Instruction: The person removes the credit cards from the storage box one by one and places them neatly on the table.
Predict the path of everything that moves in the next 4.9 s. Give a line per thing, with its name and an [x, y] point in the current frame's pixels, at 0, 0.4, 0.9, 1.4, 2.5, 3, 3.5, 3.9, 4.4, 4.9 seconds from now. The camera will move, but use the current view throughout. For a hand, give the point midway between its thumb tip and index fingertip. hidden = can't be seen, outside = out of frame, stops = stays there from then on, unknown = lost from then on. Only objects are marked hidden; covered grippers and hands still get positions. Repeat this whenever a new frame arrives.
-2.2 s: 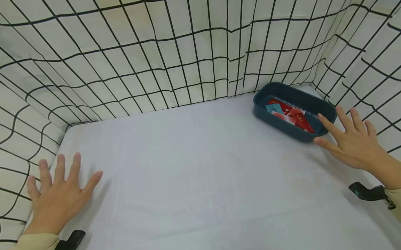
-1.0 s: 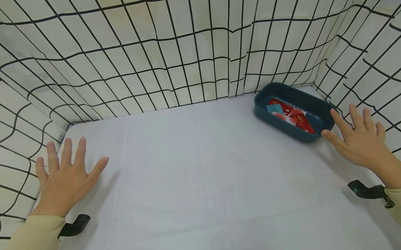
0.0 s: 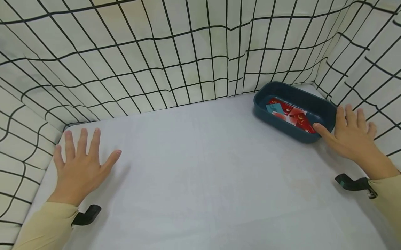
dark teal storage box: [295, 112] [295, 112] [294, 113] [293, 113] [285, 120] [280, 125] [278, 128] [273, 133] [273, 135] [270, 138]
left hand: [101, 140] [110, 137] [124, 129] [139, 123] [199, 114] [223, 114] [237, 115] [226, 121] [223, 127] [219, 135]
right hand: [321, 115] [321, 117] [321, 121] [323, 118] [316, 122] [311, 126] [306, 129] [302, 134] [300, 132] [296, 132]

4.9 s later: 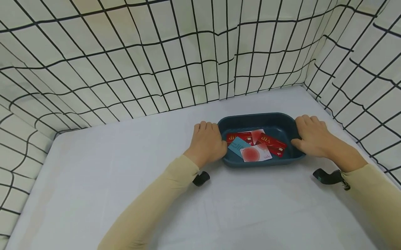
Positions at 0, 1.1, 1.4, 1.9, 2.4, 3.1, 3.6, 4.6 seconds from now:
dark teal storage box: [261, 140] [248, 151] [244, 156] [239, 162] stops
left hand: [210, 138] [196, 155] [191, 161] [186, 168] [185, 172] [185, 172] [186, 171] [198, 153]
right hand: [286, 133] [275, 140] [271, 144] [268, 151] [267, 156] [266, 152] stops

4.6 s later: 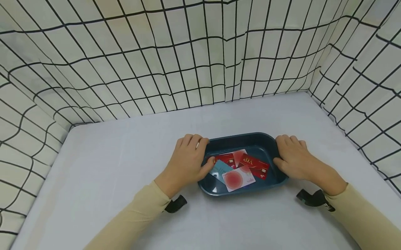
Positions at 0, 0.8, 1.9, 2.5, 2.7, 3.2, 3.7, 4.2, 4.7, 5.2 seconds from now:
left hand: [203, 150] [228, 163] [233, 171] [235, 173] [235, 173] [236, 176] [239, 177] [238, 172] stops

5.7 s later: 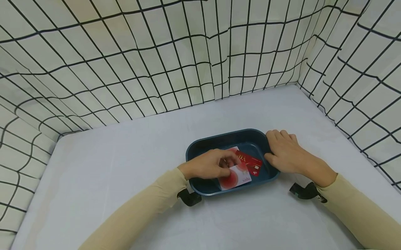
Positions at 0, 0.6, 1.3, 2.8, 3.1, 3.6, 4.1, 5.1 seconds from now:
white card with red circles: [234, 177] [233, 173] [229, 172] [216, 168] [210, 167] [197, 165] [188, 164] [174, 157]
left hand: [227, 169] [224, 164] [219, 162] [202, 161] [196, 160] [184, 159] [175, 158] [161, 153]

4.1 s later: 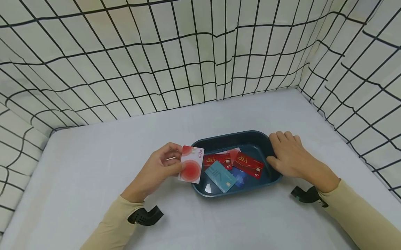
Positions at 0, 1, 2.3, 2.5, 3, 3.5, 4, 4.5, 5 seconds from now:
white card with red circles: [191, 165] [173, 156] [167, 155] [167, 156] [169, 157] [171, 159] [170, 161] [177, 159] [177, 159]
left hand: [178, 158] [163, 153] [155, 154] [156, 154] [158, 155] [157, 154] [153, 156] [151, 153] [155, 150]

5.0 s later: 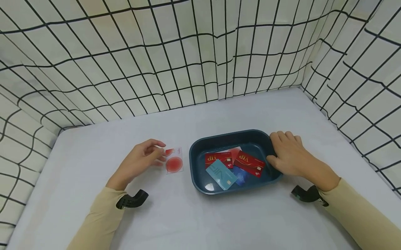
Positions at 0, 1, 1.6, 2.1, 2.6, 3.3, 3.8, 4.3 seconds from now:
left hand: [158, 149] [187, 146] [204, 156] [213, 164] [219, 166] [223, 168] [222, 170] [222, 172]

